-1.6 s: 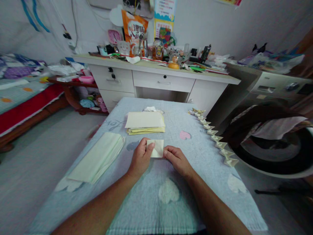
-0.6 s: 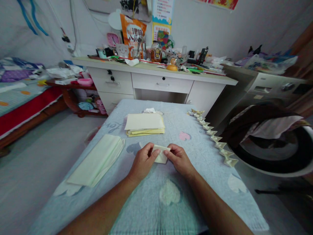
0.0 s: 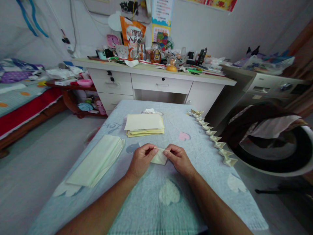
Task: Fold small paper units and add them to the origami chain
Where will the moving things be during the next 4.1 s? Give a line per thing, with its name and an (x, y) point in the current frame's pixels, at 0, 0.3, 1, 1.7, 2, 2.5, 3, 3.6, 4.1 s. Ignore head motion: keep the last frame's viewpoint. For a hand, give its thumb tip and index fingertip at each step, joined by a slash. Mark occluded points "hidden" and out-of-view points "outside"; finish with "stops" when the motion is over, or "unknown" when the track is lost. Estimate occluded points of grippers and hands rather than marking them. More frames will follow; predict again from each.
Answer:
left hand: (158, 149)/(158, 152) (158, 149)/(158, 151) (153, 156)/(158, 155) (152, 162)/(159, 161) (157, 167)/(161, 161) (160, 160)/(159, 163) (157, 166)/(158, 162) (155, 159)/(153, 161) (154, 162)/(155, 163)
right hand: (165, 152)/(166, 156) (166, 150)/(165, 156) (169, 156)/(165, 154) (167, 167)/(160, 157) (166, 166)/(163, 160) (167, 162)/(164, 159) (167, 160)/(166, 161) (166, 157)/(166, 159) (164, 162)/(161, 159)

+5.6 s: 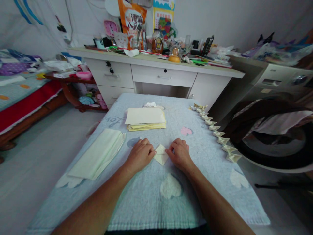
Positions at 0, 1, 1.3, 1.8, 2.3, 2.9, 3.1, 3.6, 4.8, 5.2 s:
left hand: (156, 152)/(152, 155) (155, 151)/(152, 154) (152, 152)/(151, 151) (150, 154)/(164, 150) (160, 152)/(163, 150) (160, 152)/(163, 150) (160, 152)/(163, 150) (156, 153)/(163, 150) (155, 153)/(162, 147) (160, 153)/(161, 143)
right hand: (167, 150)/(170, 152) (166, 149)/(170, 152) (166, 149)/(170, 151) (166, 149)/(170, 152) (167, 149)/(170, 152) (173, 146)/(172, 146) (164, 150)/(167, 142) (161, 151)/(166, 140) (167, 151)/(169, 147) (166, 152)/(167, 149)

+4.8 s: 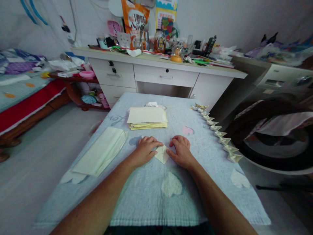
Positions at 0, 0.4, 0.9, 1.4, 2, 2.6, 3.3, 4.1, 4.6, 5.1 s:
left hand: (156, 152)/(163, 146) (161, 152)/(162, 142) (162, 152)/(158, 151) (161, 153)/(159, 151) (161, 152)/(159, 151) (163, 151)/(159, 151) (163, 152)/(159, 151) (163, 151)/(160, 147) (153, 152)/(154, 144) (159, 146)/(158, 144)

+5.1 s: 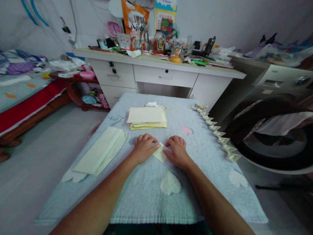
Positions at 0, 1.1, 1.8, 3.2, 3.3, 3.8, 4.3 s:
small folded pale yellow paper: (160, 153) (162, 150) (163, 152) (164, 144) (165, 144) (164, 151) (163, 147)
left hand: (159, 145)/(157, 143) (162, 147)/(162, 145) (163, 149)/(163, 149) (158, 140)/(158, 142) (160, 142)/(159, 141) (156, 153)/(161, 152) (160, 153)/(161, 154)
right hand: (165, 151)/(166, 147) (169, 144)/(168, 149) (169, 145)/(170, 152) (166, 148)/(164, 146) (168, 147)/(168, 147) (171, 151)/(166, 150) (170, 152)/(169, 152)

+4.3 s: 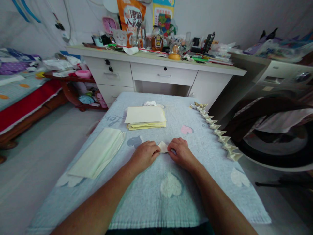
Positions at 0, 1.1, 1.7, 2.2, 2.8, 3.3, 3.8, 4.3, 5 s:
left hand: (159, 153)/(160, 154) (157, 148)/(155, 151) (157, 148)/(155, 150) (160, 148)/(164, 147) (160, 148)/(163, 146) (160, 149)/(163, 146) (160, 149)/(163, 146) (160, 149)/(163, 146) (156, 149)/(153, 147)
right hand: (170, 152)/(168, 152) (167, 147)/(170, 149) (167, 147)/(170, 148) (168, 146)/(170, 149) (171, 145)/(172, 148) (169, 147)/(170, 146) (166, 148)/(170, 142) (176, 146)/(176, 140) (160, 148)/(162, 148)

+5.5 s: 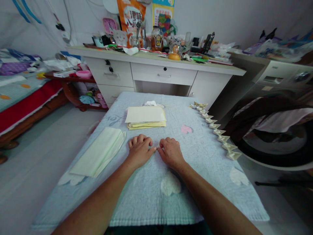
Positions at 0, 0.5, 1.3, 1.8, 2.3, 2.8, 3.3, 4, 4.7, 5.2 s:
small folded pale yellow paper: (157, 147) (161, 146) (163, 146) (163, 147) (163, 140) (164, 142) (164, 142) (161, 142) (161, 146) (162, 145)
left hand: (155, 148)/(151, 146) (154, 149)/(152, 145) (158, 150)/(164, 146) (161, 150)/(164, 145) (161, 145)/(161, 139) (160, 146)/(161, 141) (162, 147)/(160, 141) (159, 143)/(160, 138) (162, 145)/(156, 132) (166, 148)/(164, 148)
right hand: (158, 148)/(161, 147) (164, 148)/(166, 139) (168, 148)/(168, 142) (166, 150)/(166, 145) (164, 145)/(168, 137) (162, 146)/(164, 147) (163, 147)/(164, 147) (167, 148)/(162, 141) (168, 144)/(168, 141) (165, 143)/(167, 147)

